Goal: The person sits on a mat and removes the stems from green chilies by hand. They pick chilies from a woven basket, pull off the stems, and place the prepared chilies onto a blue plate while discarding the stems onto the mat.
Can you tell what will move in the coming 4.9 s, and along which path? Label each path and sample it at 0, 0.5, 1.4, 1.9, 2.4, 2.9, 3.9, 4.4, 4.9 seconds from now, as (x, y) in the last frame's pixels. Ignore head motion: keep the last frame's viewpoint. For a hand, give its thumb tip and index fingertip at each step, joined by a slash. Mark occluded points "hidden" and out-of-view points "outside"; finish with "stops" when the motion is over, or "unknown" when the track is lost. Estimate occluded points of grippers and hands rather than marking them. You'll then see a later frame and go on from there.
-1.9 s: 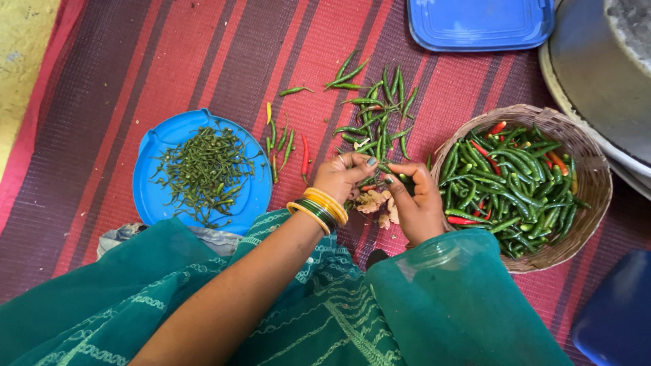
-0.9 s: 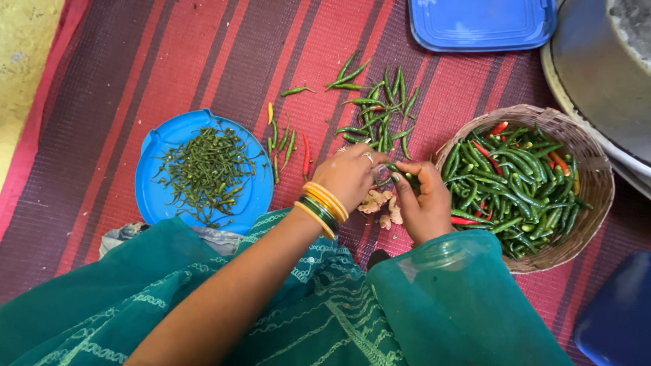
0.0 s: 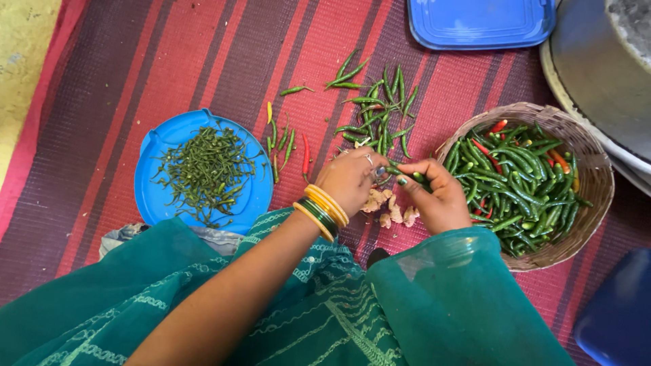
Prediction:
small bunch of green chilies: (413, 178) (418, 178) (413, 180) (413, 182) (419, 183) (418, 183) (446, 179) hidden hidden
green chili: hidden hidden hidden hidden hidden hidden (346, 177) (383, 170) (389, 172)
left hand: (373, 174)/(384, 167) (387, 175)/(386, 164) (384, 178)/(382, 167) (390, 185)/(390, 176) (390, 185)/(387, 177) (388, 178)/(388, 176) (343, 139)/(357, 138) (374, 166)/(377, 164) (373, 165)/(377, 165)
right hand: (402, 181)/(401, 172) (407, 180)/(407, 171) (404, 182)/(402, 173) (413, 187)/(408, 180) (410, 188)/(409, 177) (408, 188)/(407, 178) (430, 172)/(435, 158) (391, 178)/(393, 166) (403, 179)/(399, 167)

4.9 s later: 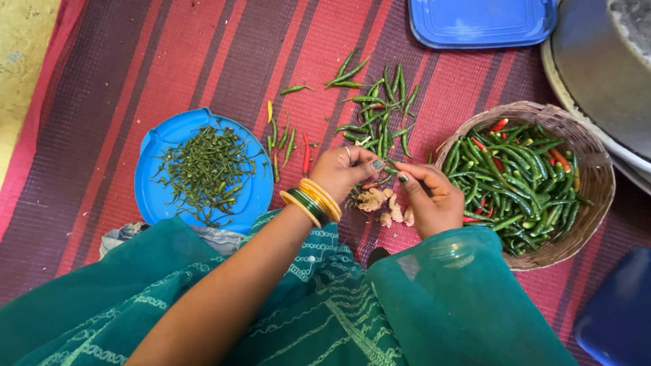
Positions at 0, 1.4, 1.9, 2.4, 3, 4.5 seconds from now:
left hand: (374, 164)/(379, 164) (336, 173)/(343, 164) (380, 183)/(382, 175) (374, 168)/(375, 166) (366, 170)/(364, 176) (372, 164)/(372, 156)
right hand: (404, 178)/(401, 166) (476, 171)/(483, 161) (386, 173)/(389, 163) (389, 181)/(392, 167) (393, 188)/(389, 174) (387, 181)/(388, 169)

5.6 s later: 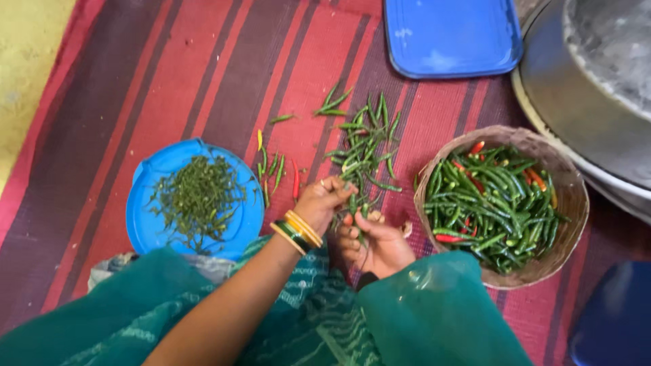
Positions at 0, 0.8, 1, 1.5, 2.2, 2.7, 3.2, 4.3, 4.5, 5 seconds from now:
handful of green chilies: hidden hidden hidden hidden (375, 193) (391, 190) (387, 194) (377, 200) (375, 201) (373, 206)
small bunch of green chilies: hidden hidden hidden hidden (335, 201) (343, 192) (345, 190) hidden hidden hidden
left hand: (349, 188)/(350, 193) (338, 173)/(333, 153) (345, 171)/(341, 156) (340, 170)/(339, 173) (337, 199)/(341, 197) (361, 202)/(361, 201) (362, 198)/(362, 195) (324, 163)/(323, 151) (330, 159)/(333, 152) (317, 176)/(313, 162)
right hand: (361, 216)/(350, 223) (490, 194)/(512, 174) (468, 196)/(479, 177) (392, 194)/(386, 179) (382, 190)/(391, 179) (384, 195)/(385, 187) (388, 195)/(383, 188) (377, 173)/(378, 175) (376, 183)/(371, 182) (379, 189)/(375, 190)

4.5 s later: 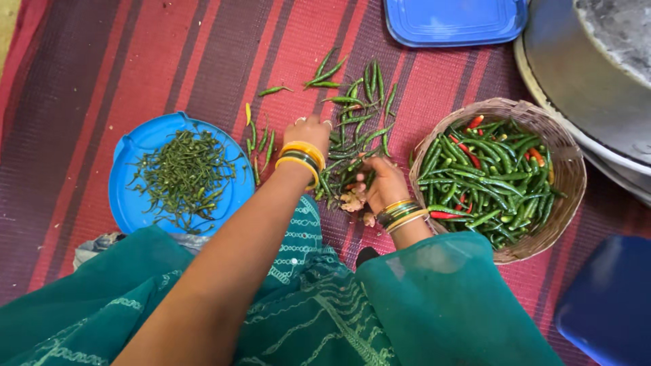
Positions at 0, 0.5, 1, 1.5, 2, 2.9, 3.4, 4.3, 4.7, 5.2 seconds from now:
handful of green chilies: (368, 178) (366, 183) (358, 177) (349, 169) (357, 170) (350, 184) (354, 176) (361, 161) (359, 167) (369, 168)
small bunch of green chilies: hidden hidden (292, 133) (328, 154) (327, 154) (294, 129) (292, 134) (289, 145) (319, 149) (321, 152)
left hand: (322, 135)/(325, 129) (309, 153)/(304, 139) (298, 141)/(300, 144) (336, 163)/(334, 162) (339, 160)/(339, 159) (294, 128)/(293, 124) (320, 145)/(319, 143) (312, 150)/(317, 150) (333, 157)/(331, 152) (335, 157)/(332, 162)
right hand: (369, 160)/(364, 158) (372, 166)/(368, 167) (338, 166)/(340, 156) (341, 172)/(348, 167) (348, 173)/(353, 164) (352, 177)/(350, 186) (325, 183)/(333, 176) (345, 161)/(350, 154) (345, 168)/(349, 164) (349, 167)/(351, 162)

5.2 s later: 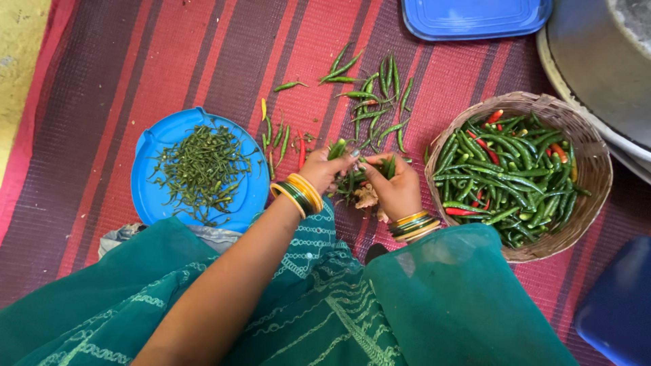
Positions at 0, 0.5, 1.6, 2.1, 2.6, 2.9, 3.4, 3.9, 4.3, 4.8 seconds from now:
handful of green chilies: (386, 168) (392, 166) (379, 173) (393, 176) (371, 188) (415, 178) (503, 156) hidden hidden hidden
small bunch of green chilies: (337, 150) (335, 150) (311, 152) (324, 171) (354, 167) hidden hidden hidden hidden hidden
cluster of green chilies: (368, 87) (368, 87) (368, 87) (368, 87) (368, 87) (368, 87) (368, 87) (370, 66) (363, 119) (356, 153)
left hand: (351, 156)/(347, 161) (354, 155)/(352, 155) (320, 157)/(312, 152) (330, 180)/(326, 182) (355, 175)/(355, 165) (385, 195)/(376, 158) (357, 139)/(356, 107) (398, 104)/(394, 66) (354, 141)/(369, 126) (342, 127)/(346, 108)
right hand: (365, 166)/(367, 162) (369, 168)/(371, 161) (384, 160)/(377, 157) (404, 161)/(394, 160) (372, 169)/(367, 161) (386, 158)/(372, 159) (506, 140)/(503, 127) (482, 128)/(489, 102) (379, 160)/(393, 123) (369, 162)/(366, 149)

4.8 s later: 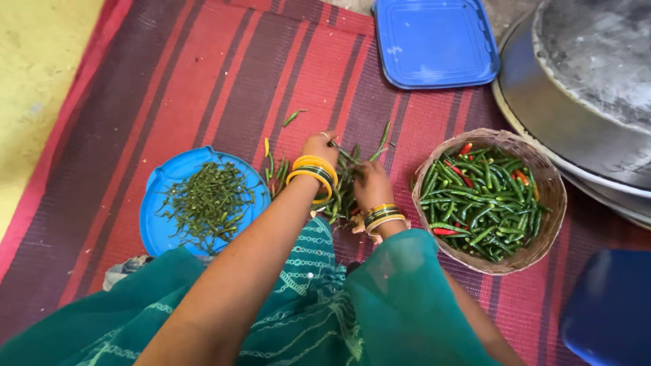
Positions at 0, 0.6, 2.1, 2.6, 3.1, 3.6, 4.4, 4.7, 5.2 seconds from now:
cluster of green chilies: (346, 168) (349, 189) stops
green chili: hidden (353, 156) (366, 164) (375, 166) (382, 170) (378, 178) (402, 179) hidden hidden
green chili: hidden hidden hidden (350, 189) (344, 169) (348, 162) (369, 165) (369, 168) (363, 172)
left hand: (332, 148)/(336, 131) (338, 159)/(340, 152) (358, 162)/(356, 164) (363, 162)/(367, 163) (328, 133)/(337, 139) (336, 133)/(345, 136) (350, 160)/(347, 167) (355, 163)/(353, 167) (355, 165)/(354, 172)
right hand: (358, 177)/(355, 165) (357, 159)/(357, 156) (374, 169)/(369, 159) (387, 167)/(379, 162) (399, 157)/(384, 145) (364, 179)/(365, 173) (382, 175)/(387, 170) (372, 176)/(374, 160) (373, 178)/(370, 165)

